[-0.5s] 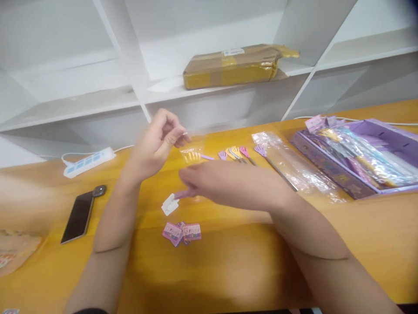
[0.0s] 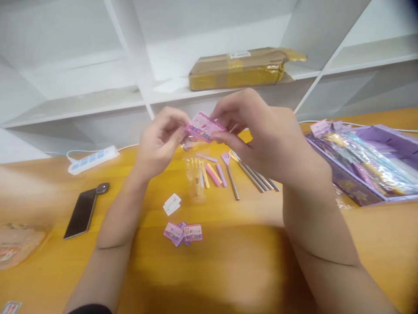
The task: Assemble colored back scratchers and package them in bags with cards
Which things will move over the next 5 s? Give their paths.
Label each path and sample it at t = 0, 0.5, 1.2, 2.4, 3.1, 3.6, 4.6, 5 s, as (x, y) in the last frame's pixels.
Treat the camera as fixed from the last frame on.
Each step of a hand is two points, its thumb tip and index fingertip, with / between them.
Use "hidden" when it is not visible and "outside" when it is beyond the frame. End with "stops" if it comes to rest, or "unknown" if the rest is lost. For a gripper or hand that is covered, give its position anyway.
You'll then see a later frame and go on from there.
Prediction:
pink header card: (206, 127) (200, 133) (199, 139) (193, 148) (198, 149) (193, 146) (198, 146) (198, 145)
left hand: (195, 127)/(189, 127) (192, 127)/(195, 128) (194, 129)/(193, 127) (195, 128)/(191, 127) (188, 131)/(197, 129) (201, 160)/(202, 149) (201, 154)/(197, 156) (198, 152)/(198, 156)
right hand: (212, 134)/(212, 121) (211, 129)/(211, 130) (213, 135)/(198, 131) (208, 148)/(197, 150) (208, 138)/(210, 137) (208, 147)/(207, 152) (200, 152)/(216, 157) (203, 153)/(216, 156)

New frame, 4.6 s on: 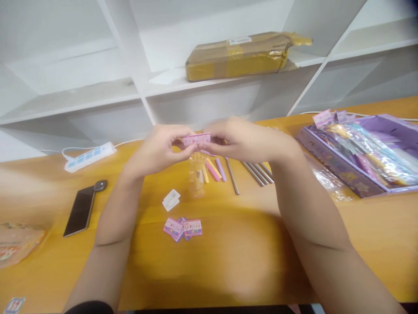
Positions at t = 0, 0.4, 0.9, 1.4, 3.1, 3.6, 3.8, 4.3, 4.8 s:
clear bag with yellow back scratcher: (197, 167) (196, 167) (195, 167) (196, 164) (392, 127) hidden hidden hidden hidden
pink header card: (196, 140) (196, 140) (195, 143) (192, 139) (388, 89) hidden hidden hidden hidden
left hand: (199, 148)/(194, 151) (195, 147)/(196, 150) (191, 148)/(194, 153) (194, 150)/(191, 151) (193, 145)/(193, 139) (194, 146)/(193, 141) (195, 146)/(194, 141) (199, 144)/(201, 144) (202, 153)/(206, 154)
right hand: (198, 147)/(215, 152) (201, 147)/(214, 151) (205, 153)/(216, 157) (197, 186)/(199, 177) (384, 115)/(383, 125) (388, 122)/(388, 112) (384, 107)/(378, 102) (247, 139)/(255, 144) (222, 163)/(227, 159)

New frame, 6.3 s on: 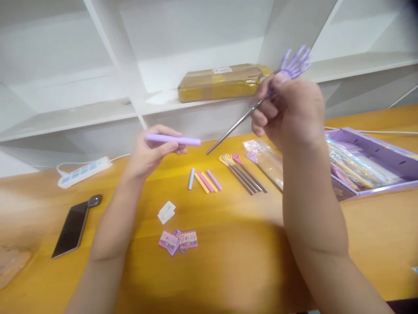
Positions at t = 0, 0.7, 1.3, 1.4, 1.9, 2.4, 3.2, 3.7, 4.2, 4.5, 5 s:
purple handle grip: (174, 140) (176, 144) (158, 132) (156, 131) (161, 136) (161, 138) (171, 142) (176, 146) (150, 149) (149, 152) (153, 146)
purple claw telescopic back scratcher: hidden hidden hidden (232, 104) (231, 107) (228, 111) (223, 120) (223, 128) (194, 125) (192, 134) (186, 137)
left hand: (182, 146)/(177, 138) (183, 148)/(185, 141) (165, 133)/(174, 131) (162, 132)/(172, 130) (162, 137)/(177, 133) (165, 138)/(179, 135) (172, 142)/(186, 141) (177, 145)/(190, 142) (155, 148)/(163, 155) (165, 159)/(155, 163) (154, 145)/(152, 157)
right hand: (270, 74)/(263, 97) (297, 53)/(293, 78) (285, 65)/(269, 94) (279, 67)/(263, 94) (280, 69)/(264, 95) (279, 72)/(258, 95) (284, 86)/(244, 109) (244, 116)/(214, 123) (228, 111)/(218, 96) (206, 135)/(207, 117) (208, 132)/(200, 125)

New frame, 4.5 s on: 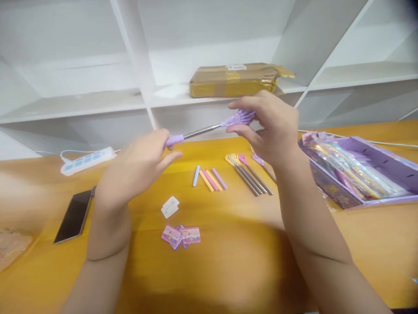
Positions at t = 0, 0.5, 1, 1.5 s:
purple claw telescopic back scratcher: (219, 126) (206, 129) (206, 134) (201, 134)
left hand: (176, 152)/(166, 155) (164, 137)/(161, 149) (165, 133)/(159, 151) (159, 125)/(156, 147)
right hand: (223, 130)/(224, 112) (224, 127)/(215, 120) (223, 133)/(215, 135) (217, 134)/(212, 139)

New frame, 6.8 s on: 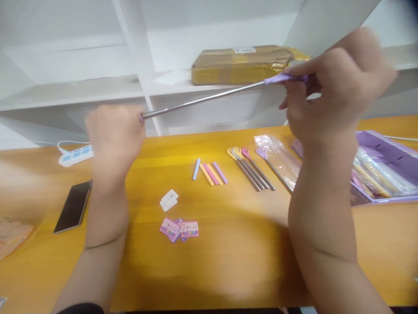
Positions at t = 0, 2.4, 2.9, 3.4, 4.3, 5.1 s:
purple handle grip: (141, 116) (103, 110) (100, 109) (98, 108) hidden hidden
purple claw telescopic back scratcher: (229, 92) (240, 90) (239, 91) (232, 97) (212, 119) (202, 139)
left hand: (134, 123)/(140, 129) (100, 107)/(109, 123) (96, 106)/(106, 116) (94, 107)/(112, 109) (158, 132)/(165, 136) (166, 126)/(166, 140)

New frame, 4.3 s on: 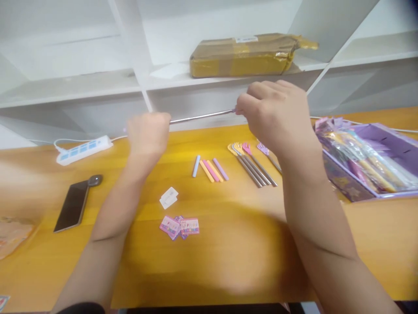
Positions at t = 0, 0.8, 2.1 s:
purple claw telescopic back scratcher: (212, 114) (201, 135) (219, 92)
left hand: (156, 129)/(163, 133) (164, 122)/(164, 136) (123, 92)/(119, 117)
right hand: (250, 101)/(243, 114) (213, 136)/(215, 138) (268, 75)/(268, 88)

